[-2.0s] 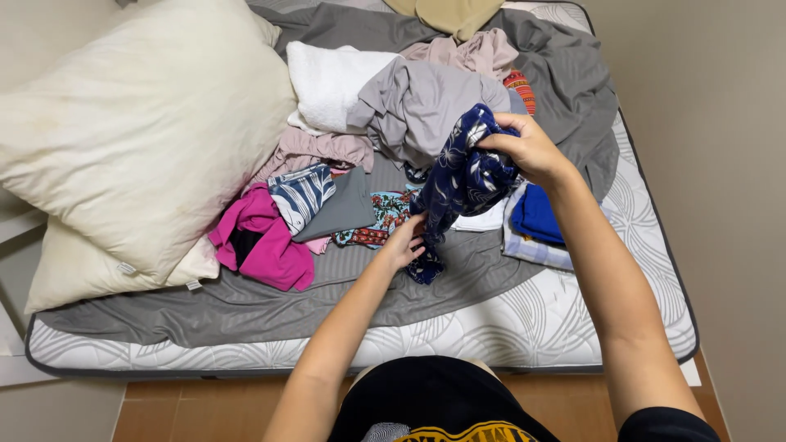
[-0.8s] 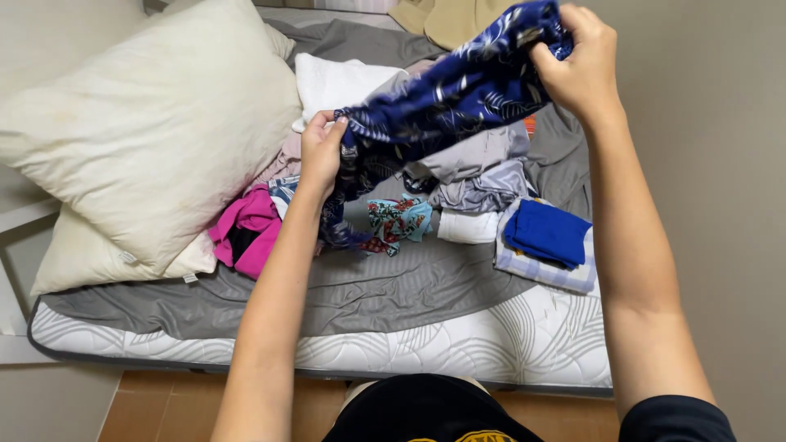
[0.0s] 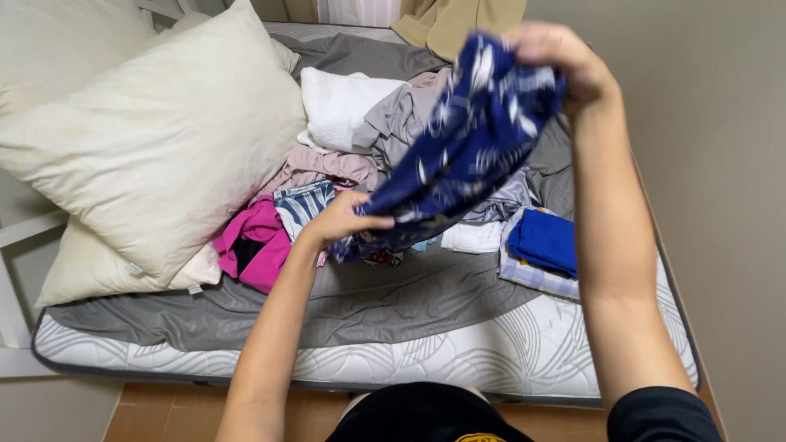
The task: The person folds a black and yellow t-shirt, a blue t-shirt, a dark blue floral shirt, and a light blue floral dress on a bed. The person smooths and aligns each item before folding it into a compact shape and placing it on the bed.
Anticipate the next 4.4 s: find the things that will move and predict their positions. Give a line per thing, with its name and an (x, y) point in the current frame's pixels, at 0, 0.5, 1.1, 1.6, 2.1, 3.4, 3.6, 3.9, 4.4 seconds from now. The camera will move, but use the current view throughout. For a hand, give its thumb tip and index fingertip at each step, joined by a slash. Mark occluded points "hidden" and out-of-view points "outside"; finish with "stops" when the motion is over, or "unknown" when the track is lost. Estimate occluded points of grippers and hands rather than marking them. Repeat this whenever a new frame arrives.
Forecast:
dark blue floral shirt: (464, 153) (391, 243) (412, 176) (405, 220) (401, 105) (413, 252) (413, 247) (417, 260) (419, 275)
left hand: (381, 223)/(379, 222) (349, 208)/(354, 218) (349, 209)/(341, 205) (334, 160)/(337, 161) (303, 101)/(303, 103) (385, 269)/(380, 266) (391, 260)/(390, 264) (385, 270)/(384, 269) (388, 278)/(388, 285)
right hand: (520, 70)/(490, 63) (429, 214)/(426, 216) (488, 139)/(475, 153) (468, 165)/(465, 161) (495, 84)/(502, 93) (443, 266)/(446, 268) (440, 257)/(437, 260) (448, 269)/(448, 274) (443, 282)/(443, 291)

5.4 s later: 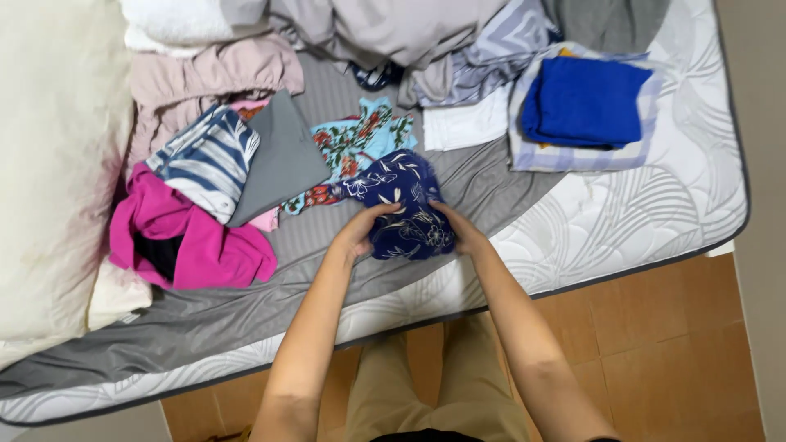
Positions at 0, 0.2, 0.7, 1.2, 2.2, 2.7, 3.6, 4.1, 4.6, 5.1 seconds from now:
dark blue floral shirt: (405, 206) (474, 175) (603, 76) (563, 93) (550, 128) stops
light blue floral dress: (356, 144) (356, 144) (356, 144) (356, 144) (356, 144) (304, 195) (269, 193) (275, 224) (278, 159) (312, 222)
left hand: (397, 206)/(403, 207) (461, 176)/(465, 173) (514, 110)/(486, 99) (510, 163)/(517, 114) (370, 219)/(357, 198) (291, 265)/(263, 242) (184, 200)/(185, 206) (327, 253)/(312, 227) (40, 233)/(12, 213) (313, 237)/(291, 215)
right hand: (430, 203)/(419, 215) (481, 170)/(459, 177) (599, 108)/(620, 95) (516, 157)/(527, 112) (418, 203)/(404, 178) (269, 239)/(271, 243) (408, 26)/outside (335, 181)/(317, 176) outside (335, 171)/(312, 176)

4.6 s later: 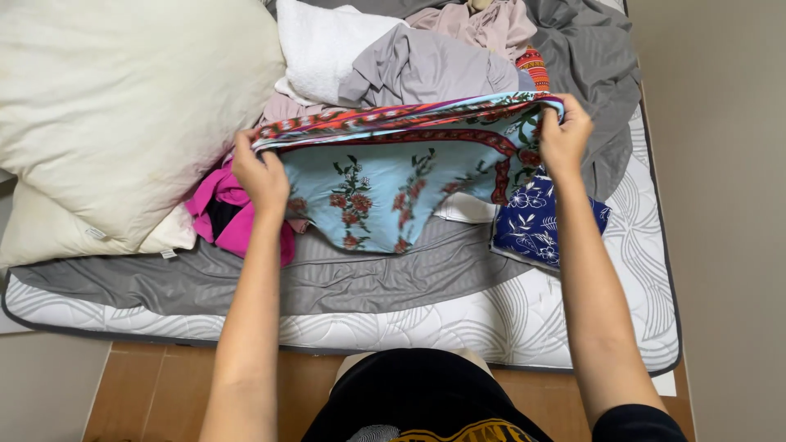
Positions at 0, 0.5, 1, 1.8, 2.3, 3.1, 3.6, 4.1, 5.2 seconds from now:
light blue floral dress: (393, 166) (392, 211) (414, 192) (477, 174) (405, 180) (373, 90) (397, 173) (369, 236) (380, 230)
left hand: (274, 154)/(271, 140) (395, 212)/(385, 200) (385, 178)/(380, 168) (338, 226)/(336, 218) (305, 208)/(305, 190) (153, 53)/(132, 29) (288, 229)/(288, 222) (297, 286)/(295, 281) (368, 265)/(365, 265)
right hand: (539, 109)/(536, 103) (420, 181)/(407, 180) (471, 164)/(462, 145) (599, 58)/(589, 60) (513, 172)/(517, 158) (578, 39)/(574, 21) (552, 183)/(543, 187) (501, 265)/(500, 267) (372, 282)/(368, 258)

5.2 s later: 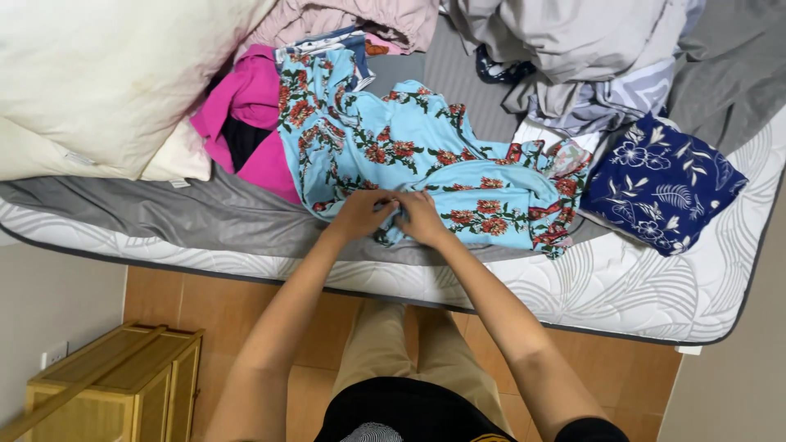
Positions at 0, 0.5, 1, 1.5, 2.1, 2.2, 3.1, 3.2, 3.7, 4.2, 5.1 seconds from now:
light blue floral dress: (415, 166) (428, 168) (440, 161) (446, 165) (468, 202) (468, 202) (426, 196) (429, 194) (420, 222) (502, 126) (446, 217)
left hand: (394, 207)/(389, 202) (323, 177)/(322, 174) (254, 115)/(262, 114) (269, 113)/(278, 117) (473, 196)/(474, 164) (475, 171)/(479, 158) (334, 241)/(325, 220) (333, 222)/(328, 214) (330, 295)/(324, 274) (131, 77)/(111, 73) (266, 282)/(258, 270)
right hand: (395, 221)/(393, 191) (519, 156)/(510, 155) (582, 129)/(578, 121) (578, 131)/(571, 134) (476, 164)/(473, 161) (474, 185)/(477, 161) (615, 229)/(606, 213) (599, 237)/(590, 224) (555, 293)/(561, 270) outside (642, 257)/(631, 244)

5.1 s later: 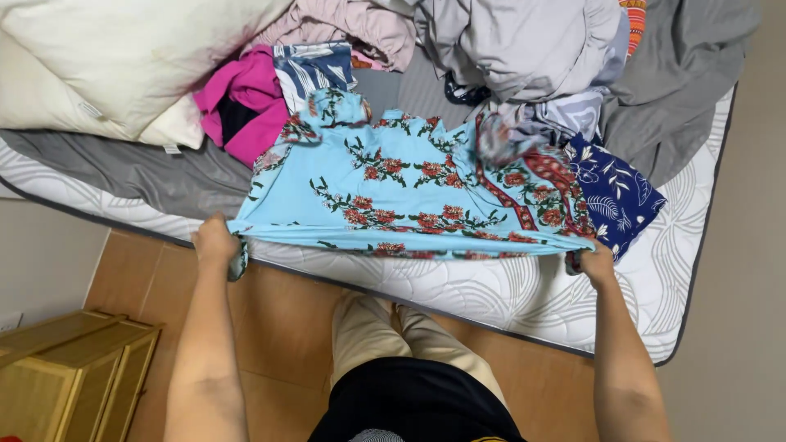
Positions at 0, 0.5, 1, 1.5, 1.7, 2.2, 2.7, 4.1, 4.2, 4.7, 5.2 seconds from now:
light blue floral dress: (405, 190) (408, 190) (412, 205) (394, 204) (390, 186) (386, 163) (385, 169) (385, 197) (386, 201) (389, 177) (374, 223)
left hand: (229, 234)/(224, 221) (187, 215)/(177, 211) (183, 245)/(186, 241) (188, 231)/(186, 223) (192, 165)/(183, 160) (229, 186)/(213, 190) (181, 185)/(181, 185) (288, 139)/(269, 101) (286, 143)/(268, 108) (213, 68)/(215, 60) (186, 164)/(191, 157)
right hand: (583, 247)/(574, 235) (582, 248)/(576, 243) (579, 300)/(577, 285) (558, 314)/(561, 309) (572, 275)/(578, 273) (523, 253)/(532, 258) (576, 270)/(570, 262) (492, 189)/(527, 177) (496, 187)/(523, 182) (606, 211)/(615, 199) (561, 313)/(560, 302)

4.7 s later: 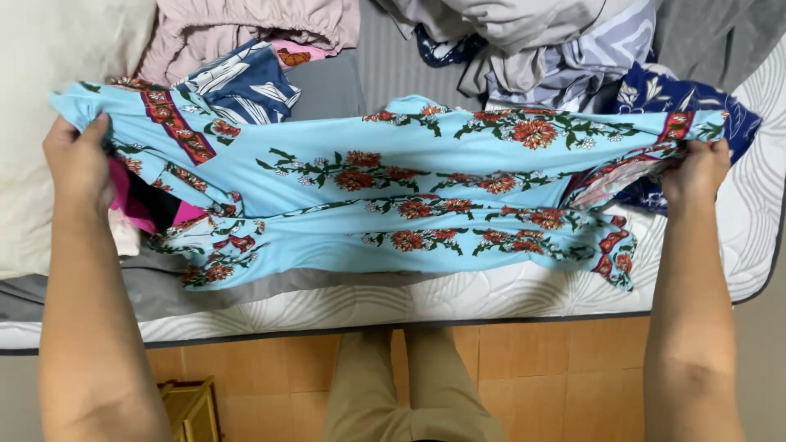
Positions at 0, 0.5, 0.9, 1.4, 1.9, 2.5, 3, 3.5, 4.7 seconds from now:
light blue floral dress: (393, 190) (388, 230) (389, 225) (370, 237) (381, 236) (344, 242) (352, 234) (387, 228) (370, 224)
left hand: (103, 121)/(99, 108) (143, 242)/(144, 231) (197, 189)/(167, 197) (147, 181)/(150, 196) (216, 211)/(220, 200) (241, 221)/(218, 198) (255, 205)/(246, 205) (294, 222)/(286, 203) (279, 229)/(265, 215)
right hand: (688, 138)/(702, 120) (626, 258)/(623, 246) (574, 198)/(584, 202) (574, 211)/(590, 200) (231, 252)/(241, 210) (282, 118)/(271, 115) (285, 120)/(276, 119) (341, 211)/(334, 183) (320, 172)/(316, 168)

